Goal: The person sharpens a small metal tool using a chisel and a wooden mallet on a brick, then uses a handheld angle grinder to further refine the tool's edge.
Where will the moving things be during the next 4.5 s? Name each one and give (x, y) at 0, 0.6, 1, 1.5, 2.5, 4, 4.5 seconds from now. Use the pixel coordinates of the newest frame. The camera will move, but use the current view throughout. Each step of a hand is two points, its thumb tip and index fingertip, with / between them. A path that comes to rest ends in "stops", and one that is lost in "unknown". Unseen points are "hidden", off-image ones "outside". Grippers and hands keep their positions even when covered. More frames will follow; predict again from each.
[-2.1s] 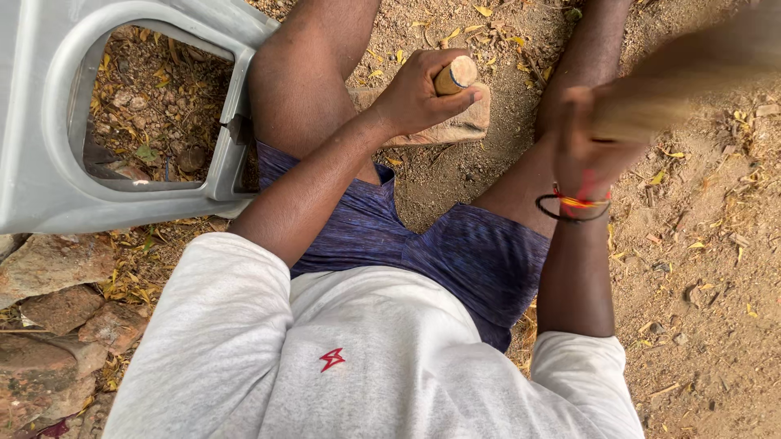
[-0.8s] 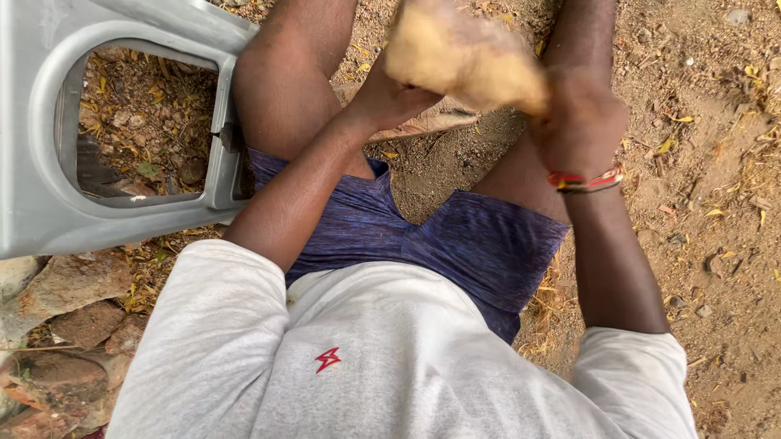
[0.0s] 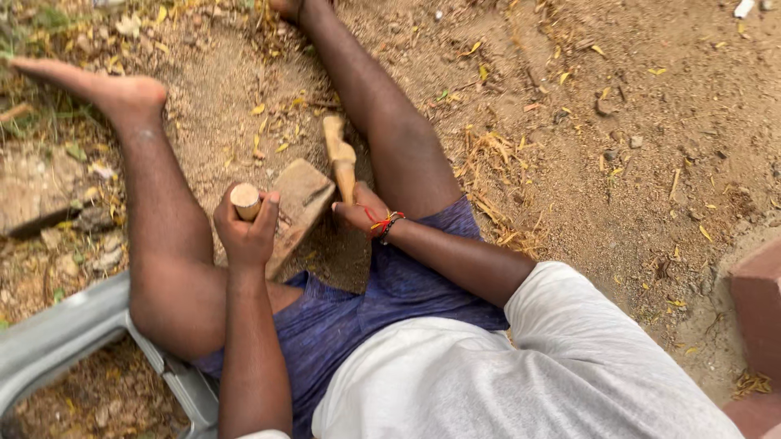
wooden-handled chisel: (246, 210) (269, 213) (268, 208) (229, 204) (210, 213) (270, 204) (240, 194)
wooden mallet: (342, 161) (324, 147) (277, 174) (293, 191) (291, 188) (394, 85) (476, 116)
left hand: (274, 195)/(264, 202) (288, 199)/(280, 212) (289, 196)/(273, 199) (252, 189)/(251, 189) (226, 196)/(237, 198) (302, 209)/(291, 201) (274, 187)/(263, 189)
right hand: (337, 209)/(351, 194) (341, 195)/(335, 159) (332, 220)/(302, 187) (338, 229)/(315, 187) (332, 232)/(315, 190) (361, 172)/(354, 140) (428, 117)/(445, 115)

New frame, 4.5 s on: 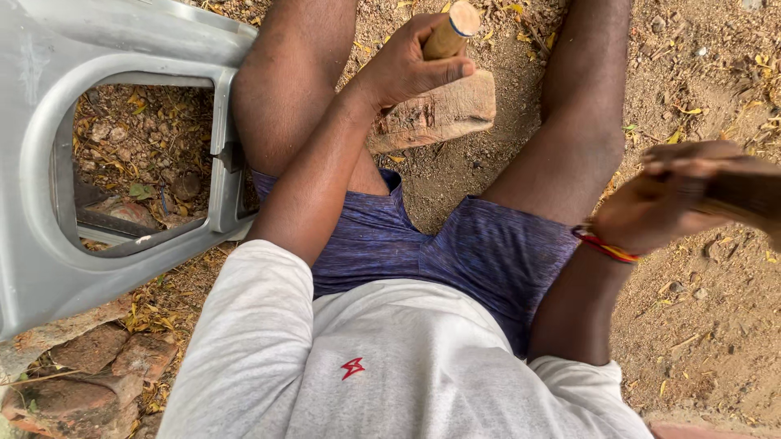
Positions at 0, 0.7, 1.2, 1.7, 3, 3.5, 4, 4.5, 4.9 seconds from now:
wooden-handled chisel: (433, 51) (441, 83) (444, 83) (448, 84) (464, 94) (462, 90) (473, 97) (325, 64) (344, 61)
wooden mallet: (744, 195) (587, 133) (508, 102) hidden (541, 100) outside (583, 110) (474, 97) (457, 96)
left hand: (473, 75)/(453, 64) (475, 109)/(455, 99) (478, 111)/(471, 103) (479, 108)/(470, 95) (497, 121)/(489, 104) (490, 116)/(479, 101) (507, 119)/(488, 97) (323, 19)/(318, 18) (362, 31)/(348, 26)
right hand: (693, 152)/(711, 165) (663, 148)/(680, 154) (580, 128)/(594, 130) outside (556, 153)/(572, 143) outside/(743, 177) (500, 173)/(512, 179) (447, 175)/(462, 179) (444, 175)/(452, 159)

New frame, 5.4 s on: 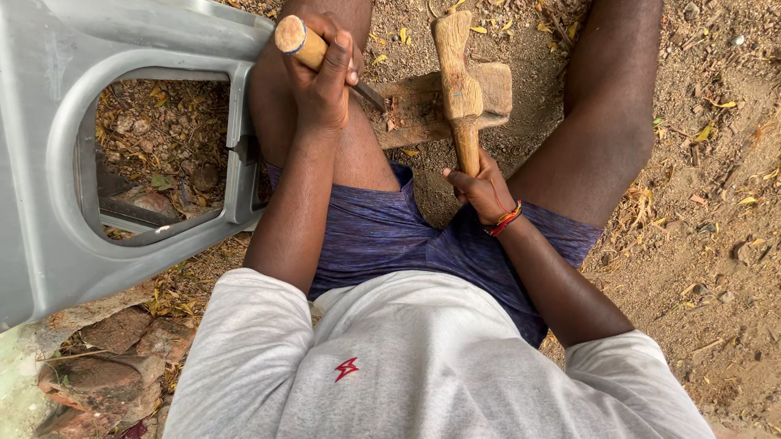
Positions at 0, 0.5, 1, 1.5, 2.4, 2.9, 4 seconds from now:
wooden-handled chisel: (336, 71) (357, 73) (359, 89) (338, 55) (362, 75) (377, 88) (351, 58)
wooden mallet: (460, 98) (510, 78) (530, 85) (556, 93) (430, 99) hidden hidden
left hand: (345, 35)/(334, 49) (393, 58)/(376, 67) (391, 82)/(376, 89) (346, 14)/(339, 26) (425, 90)/(412, 96) (408, 74)/(394, 82) (381, 31)/(369, 48)
right hand: (444, 172)/(454, 157) (478, 159)/(491, 142) (576, 66)/(615, 25) (482, 129)/(500, 130) (526, 70)/(536, 61) (542, 50)/(563, 24) unknown

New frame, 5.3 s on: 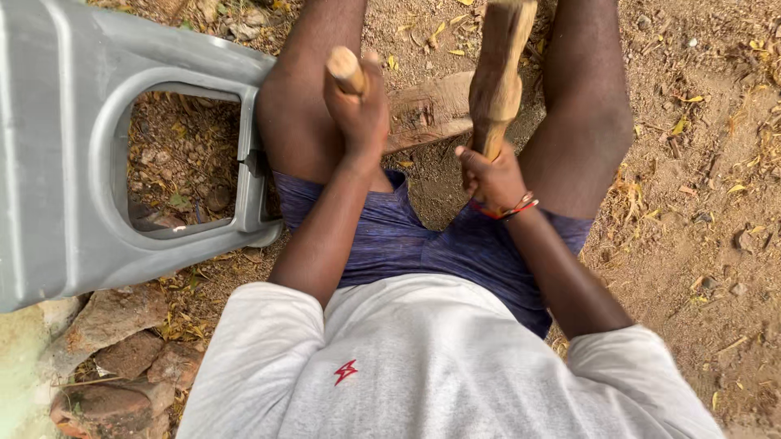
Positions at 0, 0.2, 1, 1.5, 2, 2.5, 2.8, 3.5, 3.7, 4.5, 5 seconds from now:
wooden-handled chisel: (354, 83) (328, 73) (352, 81) (361, 77) (363, 61) (382, 66) (381, 67) (459, 86) stops
wooden mallet: (497, 83) (482, 118) (475, 107) (467, 101) (470, 108) (470, 107) (467, 108) (701, 167) (701, 161) (700, 138) (699, 123)
left hand: (372, 61)/(363, 66) (332, 32)/(316, 36) (334, 49)/(337, 57) (375, 48)/(372, 56) (386, 44)/(385, 52) (411, 49)/(403, 57) (411, 51)/(398, 65) (492, 105)/(480, 76) (487, 104)/(480, 68) (477, 90)/(474, 48) (483, 96)/(476, 72)
right hand: (460, 151)/(472, 157) (461, 163)/(470, 171) (456, 152)/(466, 148) (452, 149)/(460, 146) (452, 153)/(460, 151) (452, 153)/(460, 151) (452, 155)/(459, 152) (688, 151)/(692, 143) (769, 173)/(750, 169) (686, 127)/(676, 145) (624, 127)/(628, 139)

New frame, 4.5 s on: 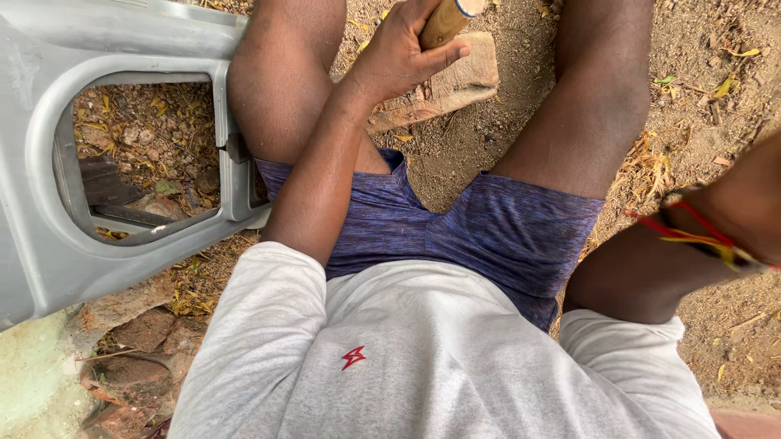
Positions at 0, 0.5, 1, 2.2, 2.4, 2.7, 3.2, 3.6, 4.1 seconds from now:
wooden-handled chisel: (436, 37) (440, 41) (396, 34) (346, 27) (312, 17) (338, 31) (332, 30) (324, 25) (352, 25)
wooden mallet: (750, 116) (758, 100) (684, 98) (470, 82) (470, 81) (468, 81) (469, 78) (473, 76) (497, 45)
left hand: (466, 48)/outside (473, 57)/(466, 24) (429, 23)/(418, 10) outside/(357, 23) outside/(334, 24) outside/(340, 30) outside/(314, 25) outside (383, 2)/(363, 10)
right hand: (730, 101)/(713, 122) (647, 98)/(651, 113) (590, 132)/(591, 142) (451, 143)/(461, 143) (450, 142)/(461, 142) (447, 142)/(458, 142) (447, 141)/(458, 141) (444, 143)/(455, 137) (461, 108)/(478, 94)

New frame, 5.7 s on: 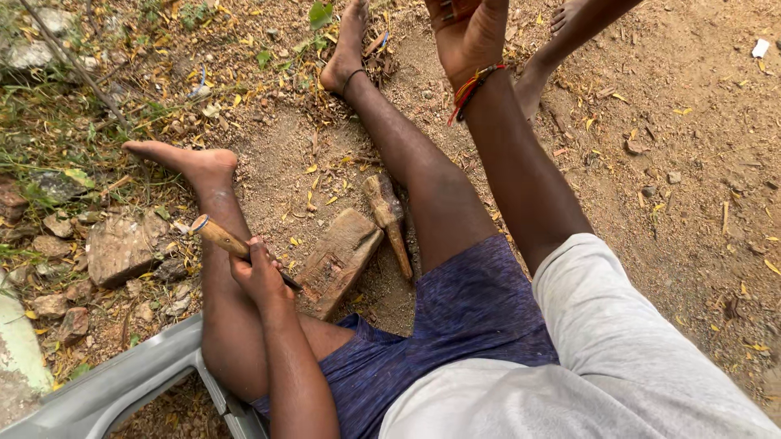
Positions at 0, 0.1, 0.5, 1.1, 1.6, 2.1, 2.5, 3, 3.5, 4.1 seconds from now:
wooden-handled chisel: (244, 251) (241, 252) (243, 247) (241, 250) (323, 239) (231, 260) (233, 262) (235, 265) (239, 260) (274, 224)
yellow angle grinder: hidden hidden (436, 81) (373, 259) (370, 229) (373, 244) (368, 246) (378, 261) (357, 280) (372, 278)
left hand: (255, 240)/(252, 241) (251, 238)/(248, 240) (255, 233)/(253, 236) (248, 236)/(251, 240) (329, 238)/(333, 241) (196, 264)/(227, 248) (194, 275)/(223, 245) (198, 278)/(223, 247) (208, 266)/(229, 249) (262, 234)/(270, 217)

